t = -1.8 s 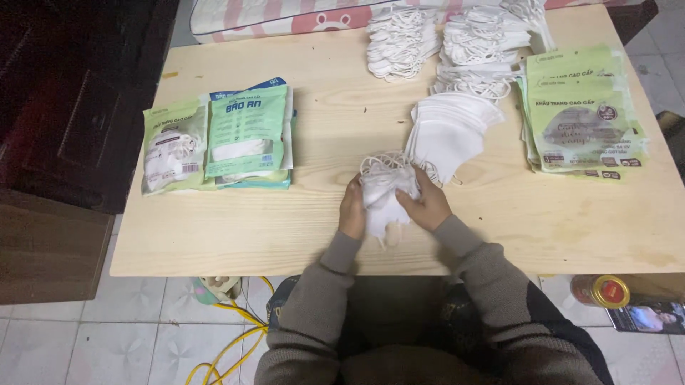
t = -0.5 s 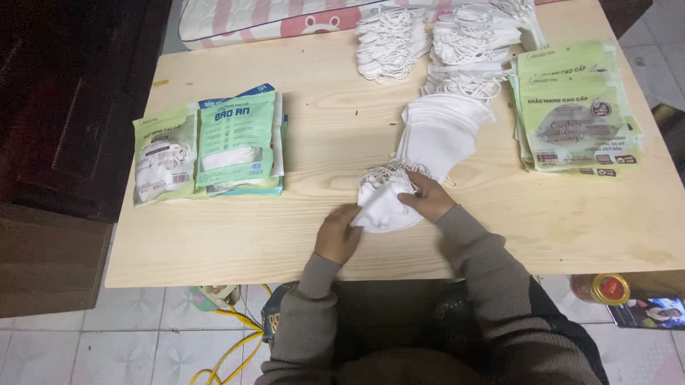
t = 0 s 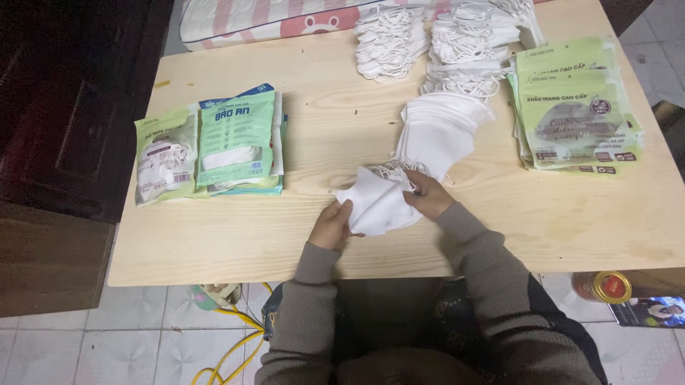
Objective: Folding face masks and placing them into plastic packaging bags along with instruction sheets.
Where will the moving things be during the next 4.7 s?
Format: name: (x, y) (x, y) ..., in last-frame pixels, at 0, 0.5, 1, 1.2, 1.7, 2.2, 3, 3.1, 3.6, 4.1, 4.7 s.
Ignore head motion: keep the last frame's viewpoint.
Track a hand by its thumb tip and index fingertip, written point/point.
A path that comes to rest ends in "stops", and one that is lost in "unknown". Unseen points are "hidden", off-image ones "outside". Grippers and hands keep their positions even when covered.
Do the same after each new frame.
left hand: (351, 202)/(360, 197) (345, 196)/(349, 197) (359, 222)/(360, 200) (342, 207)/(348, 199) (360, 205)/(358, 192) (374, 204)/(337, 182) (383, 211)/(361, 188) (381, 212)/(359, 189) (377, 205)/(369, 190) (376, 206)/(371, 195) (352, 200)/(345, 191)
right hand: (401, 190)/(398, 172) (396, 190)/(396, 171) (396, 191)/(394, 170) (394, 192)/(396, 173) (401, 179)/(400, 174) (393, 197)/(397, 167) (394, 205)/(387, 168) (386, 210)/(386, 172) (397, 167)/(385, 170) (371, 208)/(371, 188) (380, 193)/(383, 176)

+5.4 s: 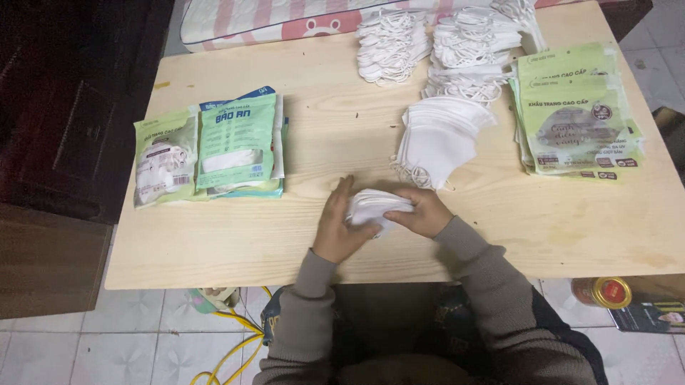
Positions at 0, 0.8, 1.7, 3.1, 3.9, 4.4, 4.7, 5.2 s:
stack of white face masks: (377, 209) (357, 198) (364, 216) stops
left hand: (379, 226)/(351, 178) (330, 168)/(340, 168) (339, 180)/(356, 184) (338, 179)/(355, 179) (338, 179)/(352, 179) (339, 179)/(353, 178) (342, 178)/(353, 187) (342, 176)/(352, 192)
right hand: (385, 213)/(385, 200) (348, 204)/(352, 190) (381, 203)/(369, 195) (379, 212)/(374, 190) (379, 211)/(369, 198) (380, 208)/(375, 184) (373, 219)/(371, 194) (374, 216)/(369, 200)

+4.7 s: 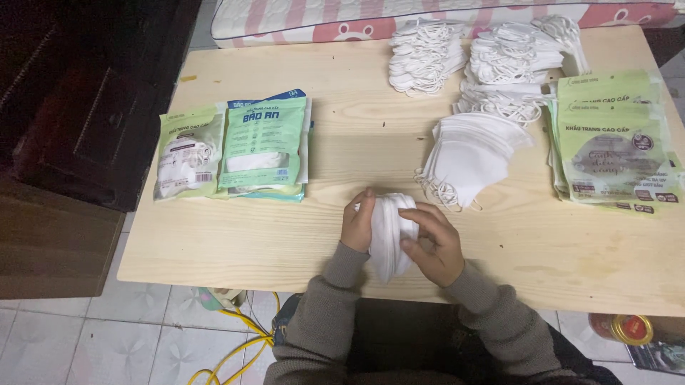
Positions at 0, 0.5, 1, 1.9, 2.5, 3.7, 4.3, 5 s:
stack of white face masks: (392, 233) (392, 233) (391, 232) (393, 233) (393, 232) (392, 231) (405, 199) (397, 215)
left hand: (367, 190)/(378, 200) (369, 189)/(377, 205) (369, 190)/(378, 200) (371, 189)/(379, 206) (371, 188)/(379, 206) (376, 187)/(385, 199) (405, 213)/(402, 207) (397, 221)/(377, 188)
right hand: (402, 238)/(402, 212) (404, 236)/(399, 218) (401, 235)/(398, 218) (405, 230)/(400, 218) (403, 230)/(403, 205) (403, 234)/(407, 201) (432, 202)/(447, 173) (403, 228)/(428, 169)

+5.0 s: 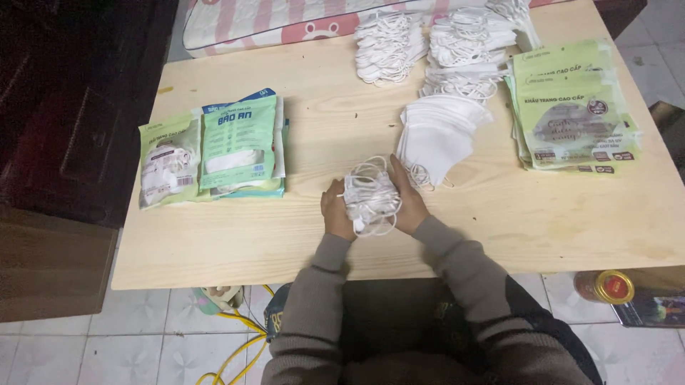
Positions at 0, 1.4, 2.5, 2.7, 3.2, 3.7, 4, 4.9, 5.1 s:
stack of white face masks: (371, 199) (303, 186) (250, 224) (291, 221) (423, 234) (433, 232) (452, 195) (414, 212) (410, 214)
light green plastic mask bag: (574, 125) (572, 118) (377, 223) (366, 217) (354, 210) (354, 210) (357, 209) (346, 208) (343, 205)
left hand: (372, 205)/(351, 176) (323, 208)/(321, 200) (275, 242)/(269, 231) (297, 248)/(298, 238) (406, 255)/(407, 228) (417, 256)/(415, 239) (406, 239)/(383, 209) (375, 221)/(376, 212) (369, 218)/(369, 210)
right hand: (377, 210)/(394, 152) (557, 170)/(554, 165) (352, 168)/(354, 142) (358, 176)/(353, 162) (417, 245)/(402, 211) (437, 237)/(427, 222) (454, 202)/(457, 185) (420, 220)/(422, 204) (420, 224)/(418, 206)

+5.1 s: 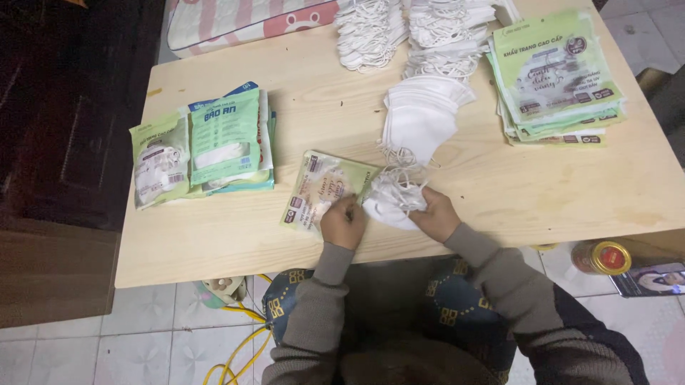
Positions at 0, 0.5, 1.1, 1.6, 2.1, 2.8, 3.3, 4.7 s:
stack of white face masks: (397, 199) (387, 202) (381, 214) (365, 214) (347, 208) (345, 200) (359, 199) (361, 202)
light green plastic mask bag: (330, 195) (327, 201) (331, 198) (336, 200) (350, 200) (358, 199) (372, 202) (371, 204)
left hand: (356, 205)/(356, 198) (357, 205)/(357, 204) (367, 209)/(365, 210) (372, 210)/(371, 213) (377, 213)/(376, 215) (399, 234)/(380, 200) (397, 258)/(397, 217) (406, 249)/(403, 235)
right hand: (407, 208)/(405, 190) (389, 210)/(391, 199) (375, 217)/(376, 207) (370, 217)/(370, 213) (373, 212)/(369, 206) (390, 204)/(384, 191) (415, 195)/(397, 183) (451, 191)/(429, 182)

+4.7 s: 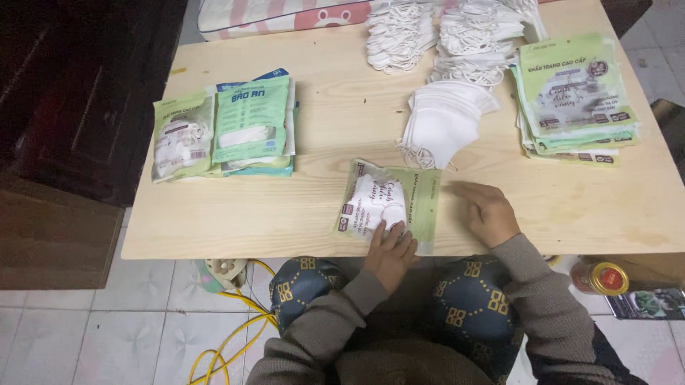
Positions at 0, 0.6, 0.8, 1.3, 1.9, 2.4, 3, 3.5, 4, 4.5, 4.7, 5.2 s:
stack of white face masks: (381, 203) (378, 204) (372, 203) (324, 213) (200, 149) (179, 123) (161, 136) stops
light green plastic mask bag: (390, 206) (387, 207) (382, 207) (312, 197) (195, 136) (180, 117) (162, 130) stops
single white face mask: (443, 137) (443, 137) (443, 137) (443, 137) (443, 137) (443, 137) (443, 137) (443, 137) (405, 146) (373, 187) stops
left hand: (419, 256)/(416, 240) (413, 255)/(416, 238) (409, 248)/(396, 214) (299, 208)/(298, 194) (224, 244)/(226, 233) (267, 262)/(263, 246) (285, 251)/(275, 235) (330, 167)/(333, 158) (335, 172)/(338, 166) (348, 172)/(353, 162) (344, 173)/(352, 167) (347, 174)/(357, 173)
right hand: (471, 202)/(449, 190) (428, 198)/(447, 178) (426, 194)/(445, 169) (366, 205)/(379, 156) (238, 151)/(255, 136) (191, 129)/(234, 117) (362, 151)/(361, 136) (402, 150)/(406, 128) (416, 144)/(423, 140) (376, 187)/(385, 176) (390, 166)/(395, 156) (426, 148)/(432, 132)

